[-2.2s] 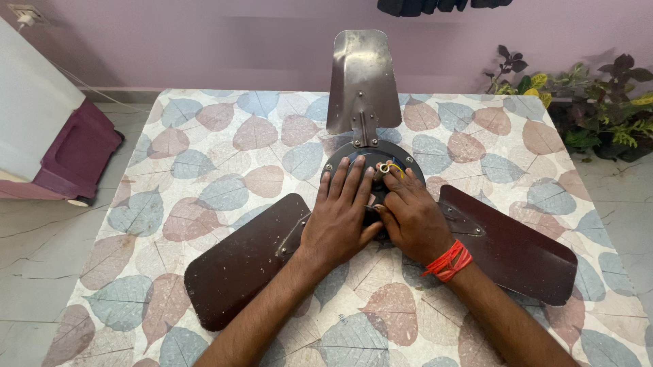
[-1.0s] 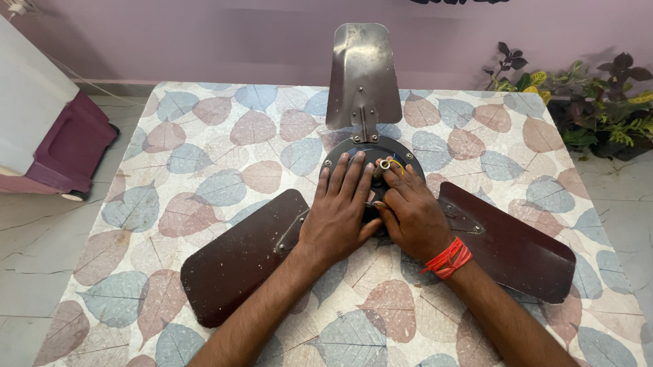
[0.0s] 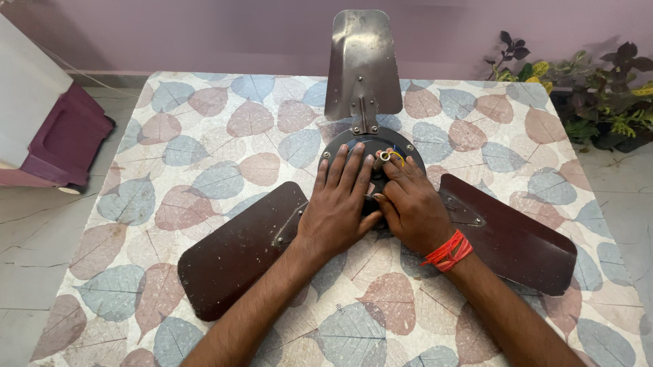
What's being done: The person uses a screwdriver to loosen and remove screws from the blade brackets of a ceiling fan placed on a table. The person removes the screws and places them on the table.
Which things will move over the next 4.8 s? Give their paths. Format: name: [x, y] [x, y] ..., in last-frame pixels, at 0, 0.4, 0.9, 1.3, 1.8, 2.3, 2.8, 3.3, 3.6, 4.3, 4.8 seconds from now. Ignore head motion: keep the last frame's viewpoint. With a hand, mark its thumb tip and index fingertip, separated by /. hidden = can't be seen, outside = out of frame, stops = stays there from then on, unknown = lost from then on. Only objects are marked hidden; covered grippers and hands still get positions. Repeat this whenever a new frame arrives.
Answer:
yellow-handled tester screwdriver: hidden hidden hidden hidden hidden hidden hidden [462, 178] [474, 170] [450, 179] [442, 179]
right hand: [378, 198]/[388, 195] [378, 197]/[388, 197] [377, 197]/[387, 196] [377, 198]/[387, 196] [377, 197]/[387, 196] [378, 196]/[388, 195] [407, 177]/[408, 172] [456, 185]/[450, 173] [464, 180]/[469, 160] [442, 183]/[452, 164] [439, 172]/[441, 150]

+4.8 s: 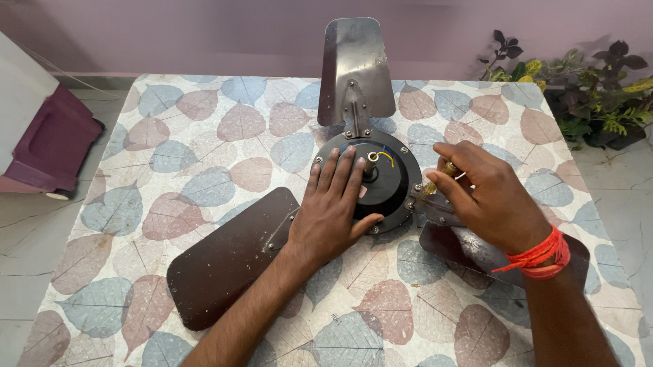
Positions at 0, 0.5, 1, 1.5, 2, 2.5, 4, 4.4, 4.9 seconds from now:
yellow-handled tester screwdriver: [436, 182] [435, 187] [441, 187] [431, 193] [428, 196] [428, 196] [452, 198] [447, 197] [460, 199]
left hand: [382, 219]/[359, 161] [381, 218]/[358, 160] [380, 219]/[359, 161] [381, 221]/[359, 161] [381, 221]/[357, 162] [367, 225]/[337, 151] [329, 253]/[317, 184] [333, 244]/[316, 180] [328, 247]/[315, 184]
right hand: [432, 175]/[434, 153] [437, 187]/[442, 170] [450, 186]/[438, 161] [430, 181]/[444, 181] [429, 188]/[445, 188] [430, 184]/[446, 184] [432, 200]/[468, 171] [427, 199]/[457, 173] [442, 198]/[479, 170]

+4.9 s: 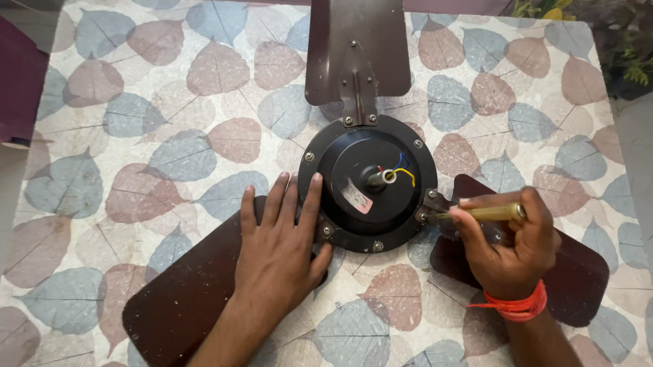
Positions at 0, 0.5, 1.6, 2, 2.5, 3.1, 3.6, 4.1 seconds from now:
yellow-handled tester screwdriver: [480, 213] [473, 226] [464, 226] [465, 226] [463, 226] [459, 220] [464, 214] [455, 220]
left hand: [327, 249]/[311, 181] [332, 258]/[308, 186] [381, 251]/[410, 220] [387, 251]/[411, 219] [379, 253]/[411, 223] [406, 237]/[411, 224] [427, 229]/[437, 212] [412, 223]/[420, 211]
right hand: [457, 206]/[508, 183] [451, 223]/[475, 221] [444, 225]/[460, 220] [442, 226]/[455, 219] [442, 230]/[455, 217] [441, 224]/[450, 216] [445, 217]/[459, 208] [436, 223]/[455, 216]

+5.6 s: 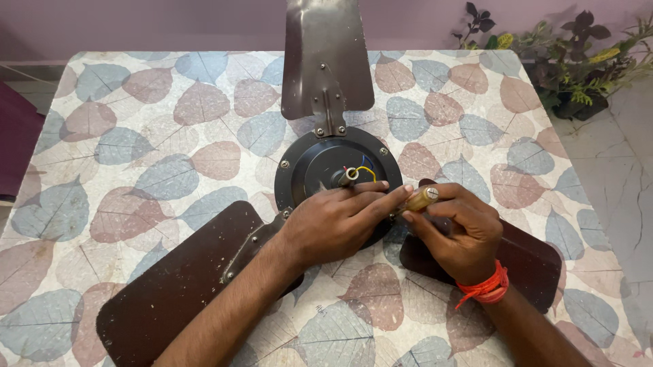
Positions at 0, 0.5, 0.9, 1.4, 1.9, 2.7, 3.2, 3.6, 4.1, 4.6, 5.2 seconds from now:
yellow-handled tester screwdriver: [416, 202] [429, 203] [425, 207] [418, 203] [417, 202] [419, 211] [416, 212] [417, 218] [420, 215] [420, 214] [425, 212]
left hand: [384, 218]/[403, 189] [379, 222]/[385, 212] [383, 220]/[393, 207] [395, 233]/[423, 198] [391, 227]/[401, 175] [400, 224]/[399, 213] [401, 225]/[402, 207] [399, 224]/[400, 212] stops
right hand: [410, 215]/[424, 214] [423, 214]/[437, 211] [418, 217]/[435, 220] [412, 217]/[415, 210] [408, 219]/[416, 208] [411, 223]/[415, 212] [409, 222]/[420, 212] [406, 226]/[416, 217] [406, 225]/[425, 220] [409, 224]/[419, 217] [417, 221]/[429, 209]

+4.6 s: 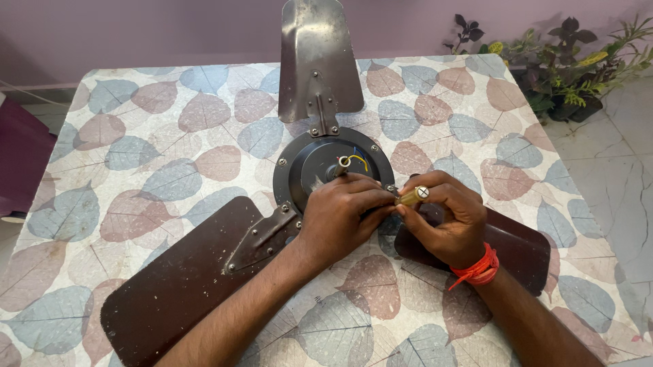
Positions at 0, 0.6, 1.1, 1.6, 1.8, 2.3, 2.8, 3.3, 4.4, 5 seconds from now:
left hand: [390, 211]/[391, 199] [389, 209]/[392, 198] [393, 212]/[392, 198] [392, 209]/[392, 197] [390, 209]/[391, 196] [390, 204]/[392, 190] [402, 198]/[415, 161] [417, 193]/[432, 178] [419, 213]/[416, 189] [417, 195]/[425, 179]
right hand: [400, 207]/[408, 200] [407, 205]/[417, 193] [402, 205]/[418, 190] [401, 207]/[416, 191] [400, 207]/[418, 190] [406, 202]/[422, 186] [406, 202]/[414, 192] [412, 202]/[420, 194] [400, 209]/[413, 202] [401, 208]/[410, 201]

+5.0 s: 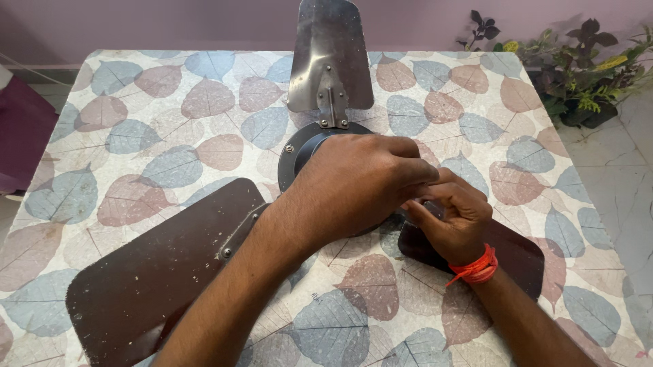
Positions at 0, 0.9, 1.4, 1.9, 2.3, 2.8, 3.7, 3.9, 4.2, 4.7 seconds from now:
yellow-handled tester screwdriver: [415, 193] [414, 194] [408, 188] hidden hidden hidden [417, 172] [417, 169] [411, 156] [416, 159]
left hand: [425, 191]/[434, 174] [427, 183]/[439, 166] [423, 177]/[432, 161] [426, 182]/[434, 164] [426, 178]/[441, 159] [428, 179]/[437, 161] [424, 177]/[426, 162] [425, 172]/[427, 154] [421, 154]/[418, 140] [422, 149]/[423, 135]
right hand: [407, 203]/[416, 197] [411, 204]/[420, 197] [409, 197]/[420, 189] [407, 196]/[422, 175] [406, 196]/[417, 181] [409, 200]/[417, 184] [405, 200]/[414, 180] [388, 218]/[401, 194] [402, 197]/[400, 192] [427, 174]/[419, 166]

